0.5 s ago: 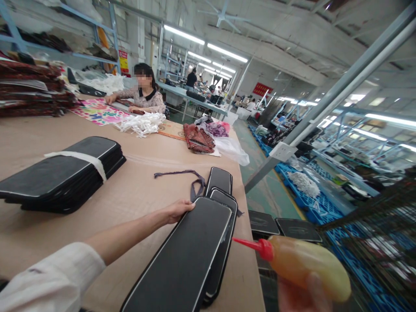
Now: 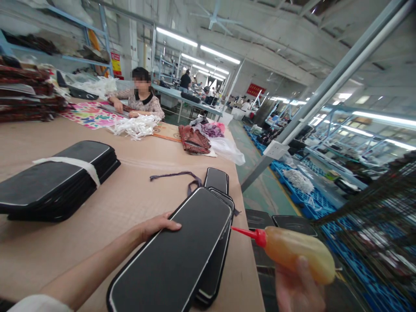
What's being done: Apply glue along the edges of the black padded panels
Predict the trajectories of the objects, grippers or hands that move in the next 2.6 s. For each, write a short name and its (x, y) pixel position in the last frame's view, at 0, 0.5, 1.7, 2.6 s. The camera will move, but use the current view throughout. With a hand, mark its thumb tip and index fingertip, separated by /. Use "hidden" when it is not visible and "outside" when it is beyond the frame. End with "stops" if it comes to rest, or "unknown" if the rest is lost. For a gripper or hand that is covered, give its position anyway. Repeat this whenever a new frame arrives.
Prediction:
glue squeeze bottle with red nozzle: (295, 251) (289, 251) (283, 260) (286, 265)
black padded panel: (176, 251) (176, 250) (179, 251) (186, 249)
left hand: (180, 228)/(187, 218) (181, 224)/(192, 214) (186, 218)/(196, 213) (193, 213)/(199, 211)
right hand: (299, 253)/(308, 246) (294, 254)/(302, 248) (284, 261)/(299, 250) (283, 274)/(294, 264)

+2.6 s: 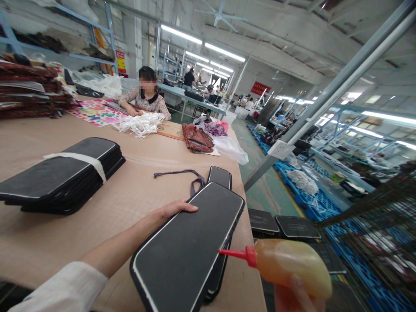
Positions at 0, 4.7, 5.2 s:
black padded panel: (190, 245) (199, 207) (194, 200)
left hand: (197, 210)/(203, 208) (186, 193)/(185, 190) (182, 189)/(182, 186)

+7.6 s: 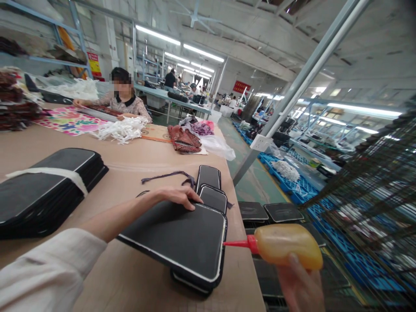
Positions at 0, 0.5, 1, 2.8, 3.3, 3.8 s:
glue squeeze bottle with red nozzle: (284, 245) (281, 244) (280, 250) (284, 259) (277, 255) (271, 252)
black padded panel: (179, 237) (179, 238) (179, 234) (173, 238) (172, 241) (173, 243)
left hand: (195, 211)/(206, 209) (193, 211)/(205, 209) (192, 209)/(204, 207) (189, 207)/(197, 204) (190, 207)/(197, 206) (191, 207)/(196, 208)
right hand: (289, 250)/(293, 236) (286, 251)/(292, 234) (287, 255)/(289, 236) (272, 263)/(289, 265) unknown

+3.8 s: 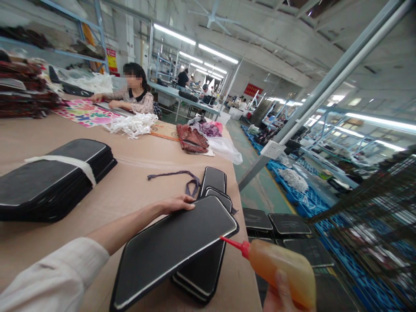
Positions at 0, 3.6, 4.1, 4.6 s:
glue squeeze bottle with red nozzle: (280, 269) hidden hidden (251, 238)
black padded panel: (176, 245) (188, 230) (187, 221) (183, 244)
left hand: (197, 210)/(201, 211) (198, 196)/(197, 198) (193, 190)/(193, 192) (195, 208)/(198, 207)

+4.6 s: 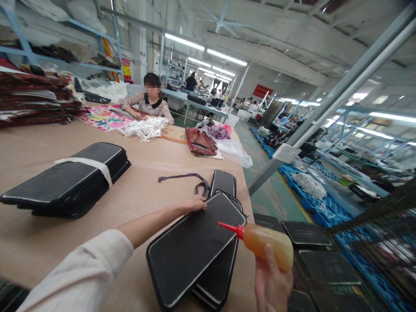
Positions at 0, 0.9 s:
black padded panel: (194, 246) (202, 244)
left hand: (205, 211)/(209, 210) (212, 207)/(220, 206)
right hand: (269, 245)/(278, 239) (261, 242)/(278, 239)

